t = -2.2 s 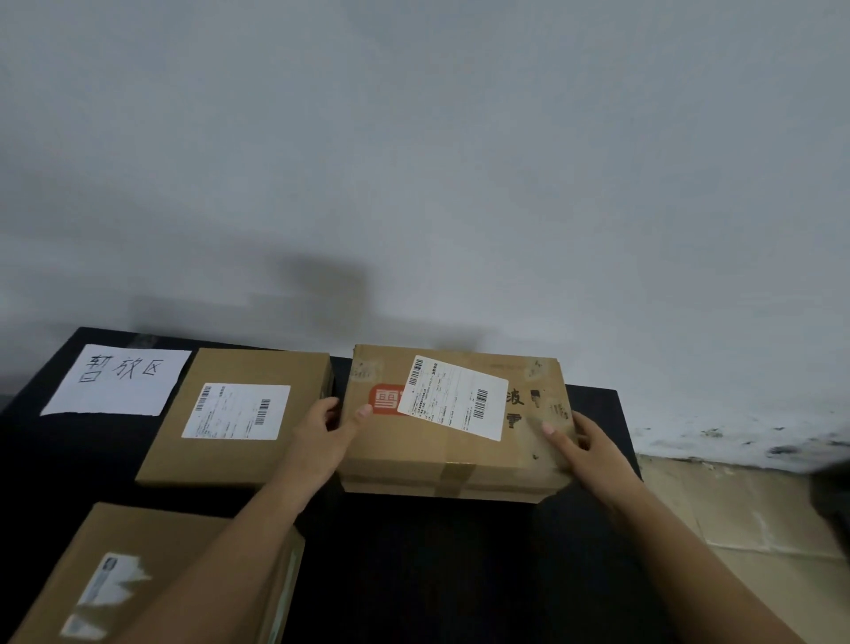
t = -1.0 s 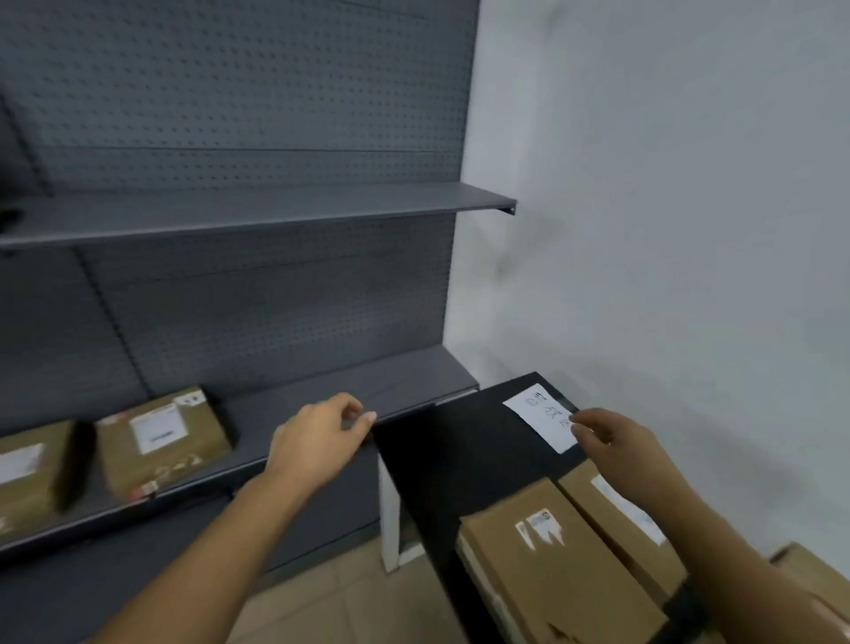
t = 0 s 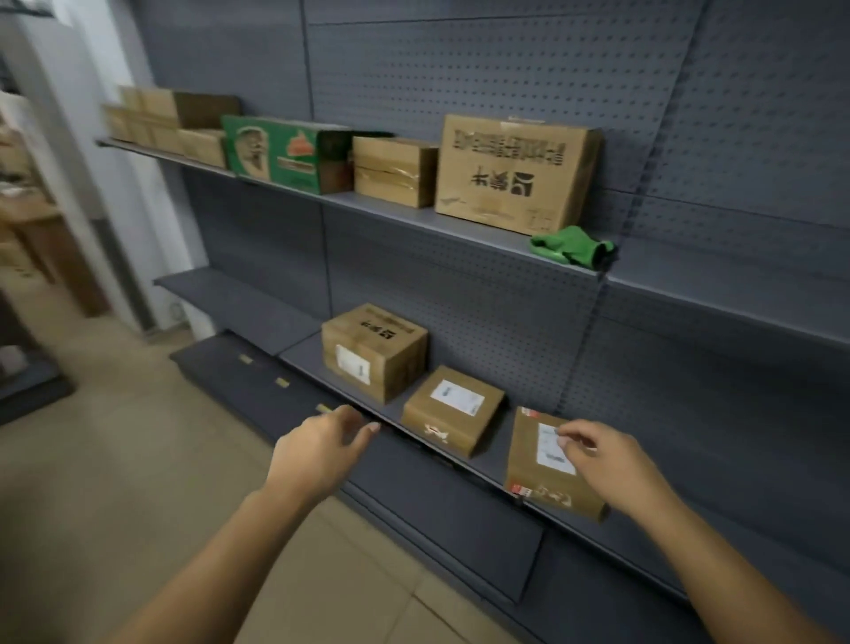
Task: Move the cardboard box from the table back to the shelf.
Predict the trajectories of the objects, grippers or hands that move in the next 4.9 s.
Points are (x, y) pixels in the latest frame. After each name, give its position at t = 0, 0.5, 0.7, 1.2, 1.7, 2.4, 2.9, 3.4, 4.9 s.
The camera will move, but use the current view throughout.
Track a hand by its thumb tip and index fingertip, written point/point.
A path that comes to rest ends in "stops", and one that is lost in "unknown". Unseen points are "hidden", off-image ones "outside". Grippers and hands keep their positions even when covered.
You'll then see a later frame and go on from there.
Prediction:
left hand: (377, 419)/(362, 425) (270, 428)/(257, 442) (236, 422)/(226, 436) (160, 388)/(153, 403) (160, 361)/(156, 374) (234, 312)/(227, 324) (294, 304)/(290, 310) (313, 317)/(307, 325) (329, 315)/(325, 322)
right hand: (561, 440)/(551, 436) (427, 394)/(421, 392) (390, 386)/(385, 384) (326, 364)/(324, 362) (298, 346)/(298, 345) (320, 319)/(322, 319) (353, 325)/(362, 327) (362, 339)/(391, 341) (361, 332)/(381, 349)

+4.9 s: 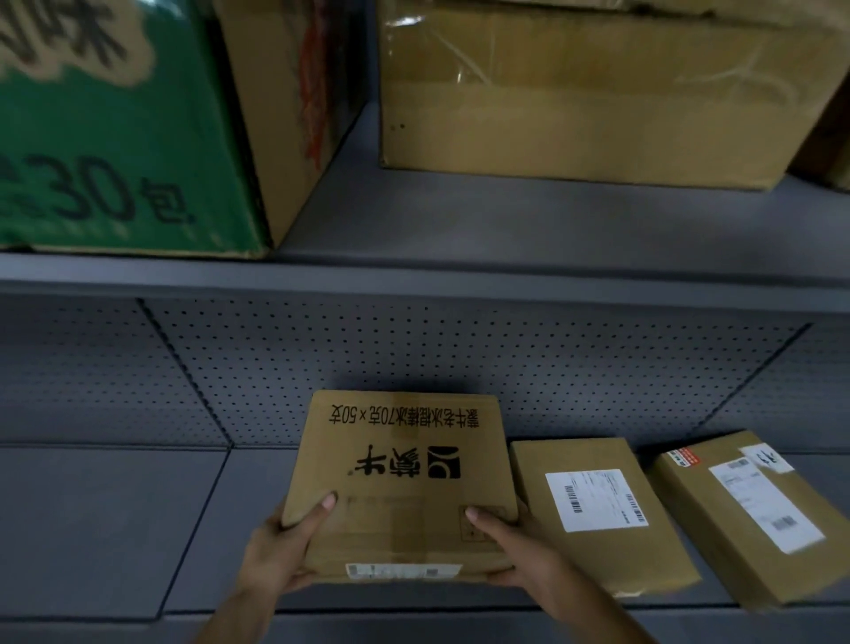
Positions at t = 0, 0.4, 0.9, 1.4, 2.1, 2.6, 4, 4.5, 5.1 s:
cardboard box with black Mengniu print: (402, 481) (418, 486) (523, 550) outside hidden hidden hidden hidden hidden
left hand: (336, 494)/(315, 497) (338, 522)/(313, 523) (413, 594)/(376, 554) outside/(658, 606) unknown
right hand: (460, 511)/(483, 498) (510, 527)/(521, 498) outside/(684, 628) outside unknown

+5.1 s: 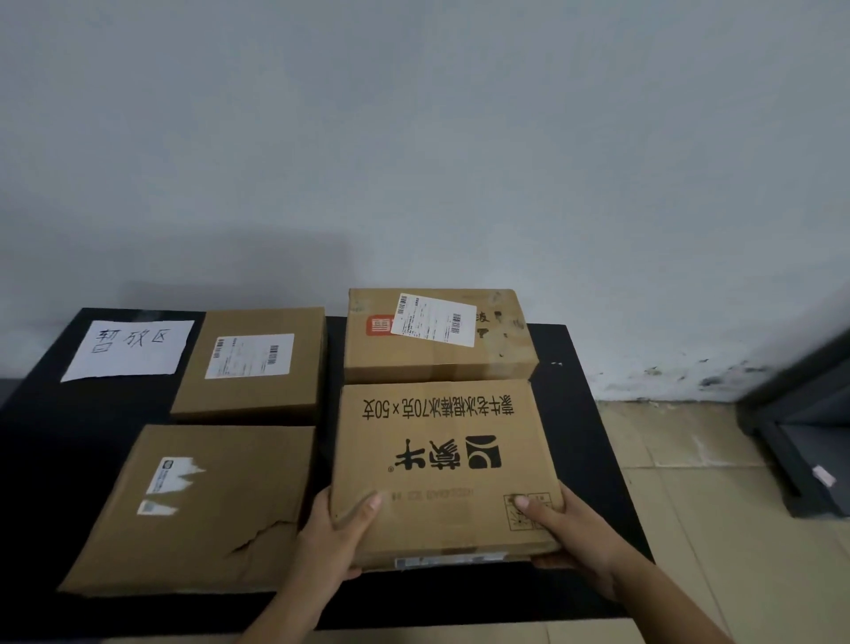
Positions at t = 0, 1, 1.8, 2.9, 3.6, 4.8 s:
cardboard box with black Mengniu print: (444, 471) (386, 524) stops
left hand: (378, 493)/(344, 481) (315, 431)/(301, 425) outside unknown
right hand: (512, 501)/(517, 484) (513, 419)/(521, 388) (166, 499)/(156, 472) unknown

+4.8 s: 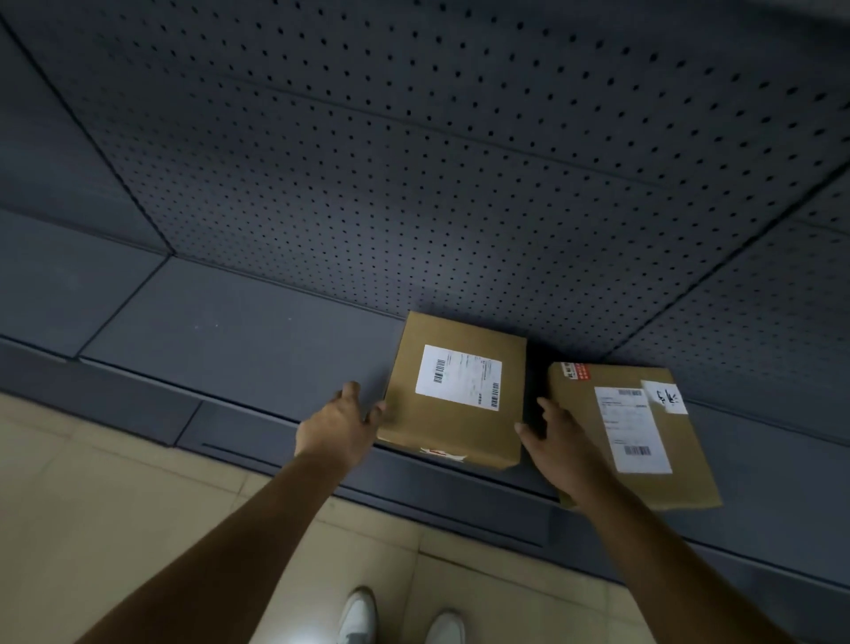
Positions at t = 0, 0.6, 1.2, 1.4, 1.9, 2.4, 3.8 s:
square cardboard box with white label: (456, 388) (460, 388) (458, 392) (455, 391) (479, 389) (553, 404) hidden
left hand: (380, 397)/(355, 387) (411, 395)/(386, 393) (417, 401)/(391, 393) (416, 404)/(385, 396) (431, 402)/(393, 386) (486, 419)/(431, 375) unknown
right hand: (516, 421)/(540, 394) (491, 421)/(527, 403) (487, 425)/(513, 408) (491, 422)/(516, 407) (525, 424)/(562, 416) (659, 462)/(658, 422) unknown

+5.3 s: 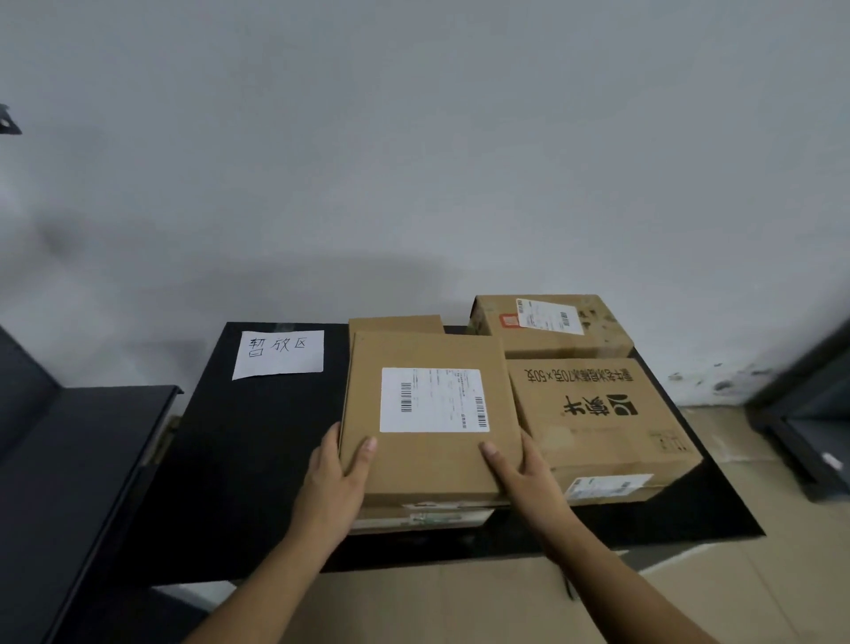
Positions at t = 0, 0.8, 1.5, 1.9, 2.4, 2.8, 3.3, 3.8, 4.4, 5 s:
square cardboard box with white label: (430, 417) (421, 421) (381, 419) stops
left hand: (372, 438)/(346, 416) (377, 426)/(349, 423) (223, 416)/(197, 410) outside unknown
right hand: (484, 446)/(503, 424) (466, 437)/(482, 421) (402, 383)/(419, 349) (223, 428)/(229, 398) outside outside outside outside outside outside

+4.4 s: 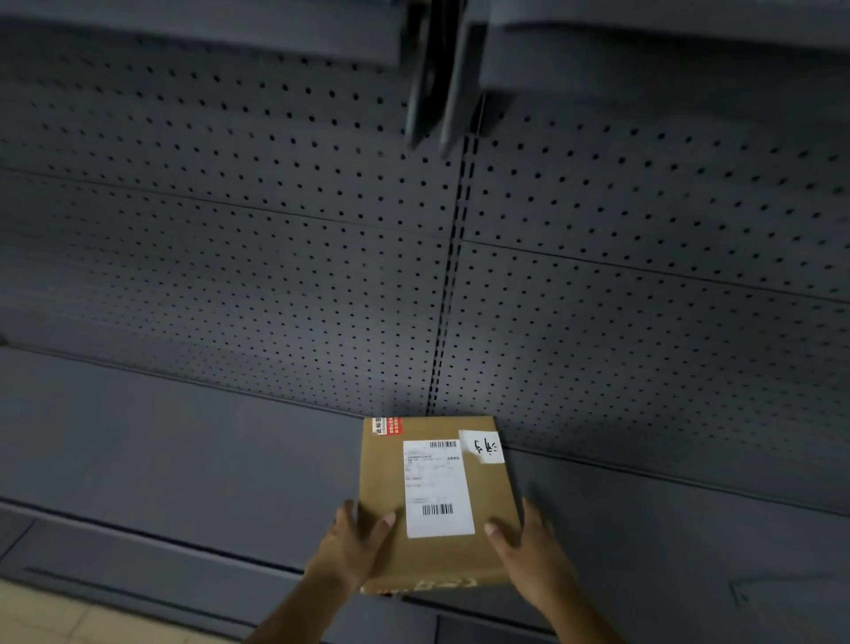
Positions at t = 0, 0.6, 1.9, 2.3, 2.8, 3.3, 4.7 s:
flat cardboard box with red sticker and two white labels: (437, 501) (438, 499) outside hidden hidden hidden hidden
left hand: (391, 508)/(355, 501) (404, 509)/(363, 496) outside unknown
right hand: (488, 521)/(529, 490) (477, 518)/(503, 512) unknown

